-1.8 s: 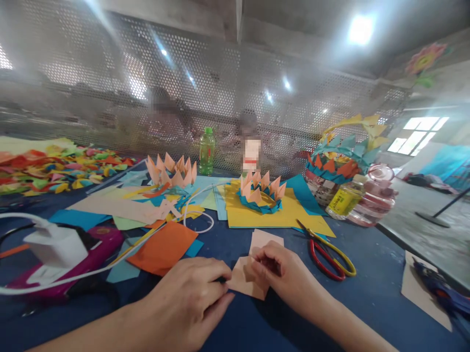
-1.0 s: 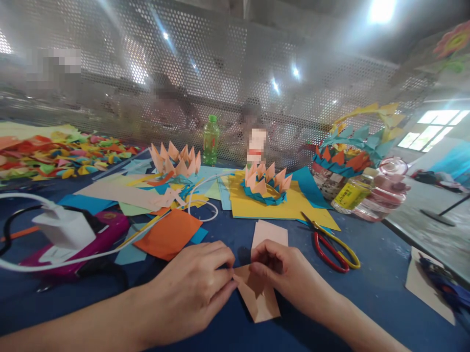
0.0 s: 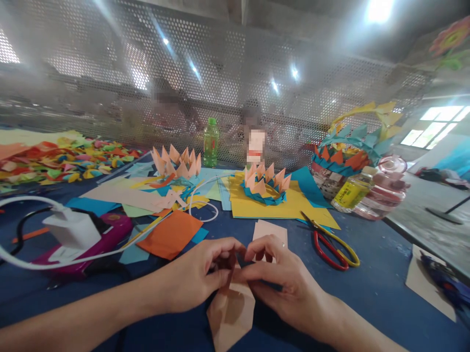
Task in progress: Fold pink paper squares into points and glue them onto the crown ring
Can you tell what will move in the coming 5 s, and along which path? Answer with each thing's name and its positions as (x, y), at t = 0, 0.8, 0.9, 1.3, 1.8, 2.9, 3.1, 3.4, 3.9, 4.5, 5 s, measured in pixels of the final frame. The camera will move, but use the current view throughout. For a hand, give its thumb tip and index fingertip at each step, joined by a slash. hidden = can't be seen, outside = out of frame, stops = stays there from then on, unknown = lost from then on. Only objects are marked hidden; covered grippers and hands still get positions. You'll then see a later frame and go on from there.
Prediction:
folded pink paper square: (231, 308) (231, 277) (232, 278) (240, 270) (237, 269) (239, 270) (239, 270) (239, 270) (241, 270) (237, 271) (234, 268)
left hand: (253, 274)/(265, 269) (245, 250)/(250, 257) (247, 260)/(244, 268) (258, 285)/(257, 290) (254, 279)/(257, 292) (253, 270)/(244, 283) (247, 266)/(239, 278) (243, 265)/(238, 277) (242, 265)/(239, 275) (243, 266)/(241, 275) (254, 297)/(264, 269)
right hand: (270, 276)/(254, 279) (261, 283)/(264, 289) (261, 283)/(263, 290) (263, 284)/(261, 291) (266, 282)/(268, 281) (267, 271)/(274, 279) (268, 273)/(275, 278) (270, 274)/(276, 276) (277, 272)/(273, 265) (258, 272)/(271, 266) (261, 273)/(270, 265)

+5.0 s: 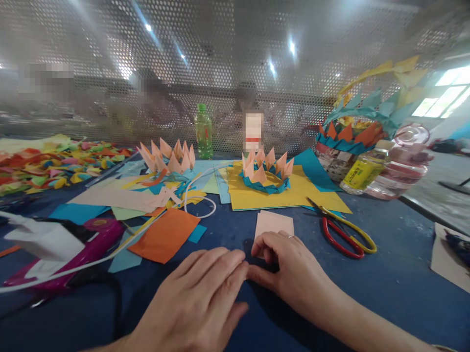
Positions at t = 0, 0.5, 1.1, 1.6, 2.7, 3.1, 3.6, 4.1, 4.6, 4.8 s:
folded pink paper square: (234, 268) (230, 265) (230, 270) (226, 273) (230, 283) (241, 263) (244, 252) (243, 258) stops
left hand: (256, 302)/(265, 269) (269, 336)/(260, 286) (252, 317)/(246, 297) (255, 307)/(244, 302) (258, 262)/(261, 250) (258, 250)/(259, 229) (258, 249)/(258, 243) (253, 254)/(255, 257) (250, 274)/(270, 272) (250, 272)/(267, 259)
right hand: (264, 270)/(274, 261) (263, 271)/(273, 260) (270, 269)/(274, 259) (274, 269)/(273, 260) (274, 251)/(274, 261) (268, 265)/(277, 277) (285, 246)/(279, 244) (278, 256)/(273, 267) (273, 262)/(272, 270) (275, 263)/(274, 270)

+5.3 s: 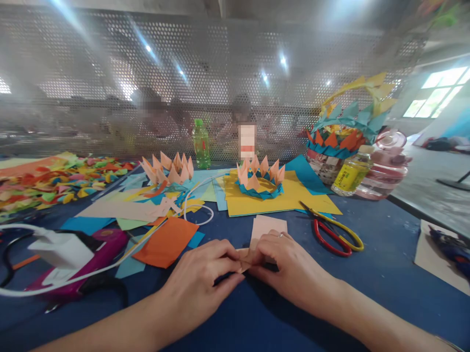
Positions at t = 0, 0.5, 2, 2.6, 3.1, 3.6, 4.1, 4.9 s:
folded pink paper square: (244, 259) (245, 257) (244, 257) (243, 259) (244, 257) (238, 258) (240, 257) (247, 269)
left hand: (255, 271)/(260, 276) (254, 265)/(258, 275) (248, 256)/(245, 269) (247, 255)/(253, 260) (240, 267)/(253, 274) (232, 280)/(249, 283) (231, 278)/(244, 293) (231, 284)/(258, 276)
right hand: (269, 269)/(277, 270) (271, 271)/(279, 272) (278, 261)/(273, 264) (279, 261)/(273, 263) (276, 259)/(272, 260) (274, 258)/(273, 260) (275, 250)/(271, 251) (281, 271)/(266, 273)

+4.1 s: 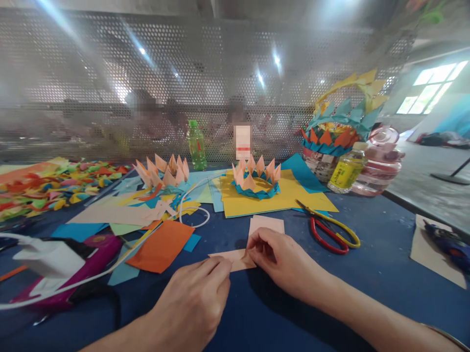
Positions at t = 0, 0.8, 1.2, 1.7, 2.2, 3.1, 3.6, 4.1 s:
folded pink paper square: (236, 259) (243, 271) (243, 276) (246, 277) (252, 279) (249, 281) (249, 276) (250, 280)
left hand: (227, 282)/(241, 296) (228, 287)/(255, 278) (232, 297)/(264, 296) (243, 314)/(274, 307) (244, 334)/(281, 306) (250, 330)/(277, 312) (242, 317)/(277, 305) (255, 325)/(278, 312)
right hand: (272, 251)/(268, 252) (278, 272)/(262, 275) (279, 280)/(261, 294) (273, 285)/(271, 288) (280, 303)/(279, 312) (268, 285)/(274, 290) (270, 282)/(275, 289) (270, 284)/(274, 274)

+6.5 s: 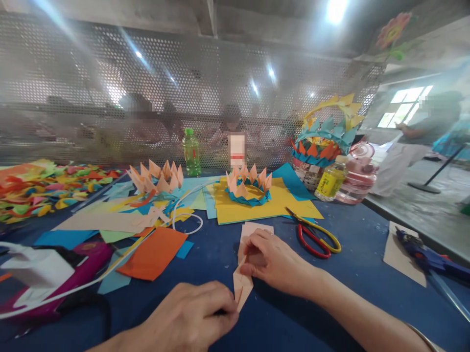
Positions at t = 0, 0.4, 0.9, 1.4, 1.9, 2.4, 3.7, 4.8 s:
folded pink paper square: (242, 285) (241, 279) (248, 234) (236, 221) (234, 234) (231, 236) (228, 230) (227, 227)
left hand: (247, 333)/(265, 323) (234, 296)/(255, 292) (266, 238)/(262, 256) (258, 221)/(265, 227) (263, 227)/(263, 239) (260, 225)/(259, 235) (251, 219)/(251, 221) (250, 219)/(248, 220)
right hand: (259, 269)/(264, 259) (269, 251)/(265, 247) (277, 221)/(274, 223) (258, 240)/(262, 252) (260, 250)/(267, 258) (261, 249)/(267, 259) (264, 244)/(264, 255) (415, 264)/(392, 257)

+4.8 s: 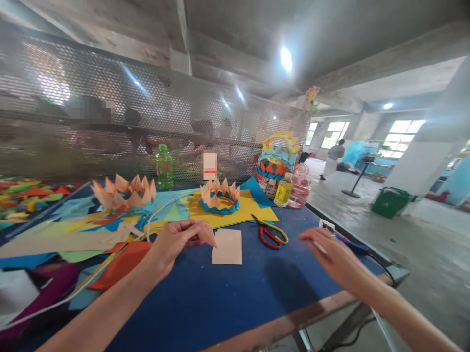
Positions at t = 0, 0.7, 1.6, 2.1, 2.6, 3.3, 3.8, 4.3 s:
folded pink paper square: (206, 234) (207, 235) (266, 247) (329, 255) (335, 251) (187, 221) (193, 226) (197, 227)
blue hot glue gun: (351, 244) (340, 234) (341, 237) (337, 239) (364, 216) (218, 229) (224, 248) (225, 248)
pale pink scrap paper sheet: (326, 228) (322, 238) (324, 243) (323, 242) (324, 237) (324, 249) stops
left hand: (225, 225)/(223, 227) (227, 226)/(224, 228) (286, 245)/(286, 255) (343, 267)/(341, 259) (347, 266)/(352, 255) (212, 207)/(211, 214) (214, 212)/(214, 216) (218, 216)/(216, 225)
right hand: (330, 244)/(321, 243) (371, 244)/(363, 233) (376, 247)/(363, 235) (364, 246)/(354, 235) (379, 224)/(373, 212) (242, 234)/(239, 232) (243, 251)/(242, 250) (242, 253)/(243, 251)

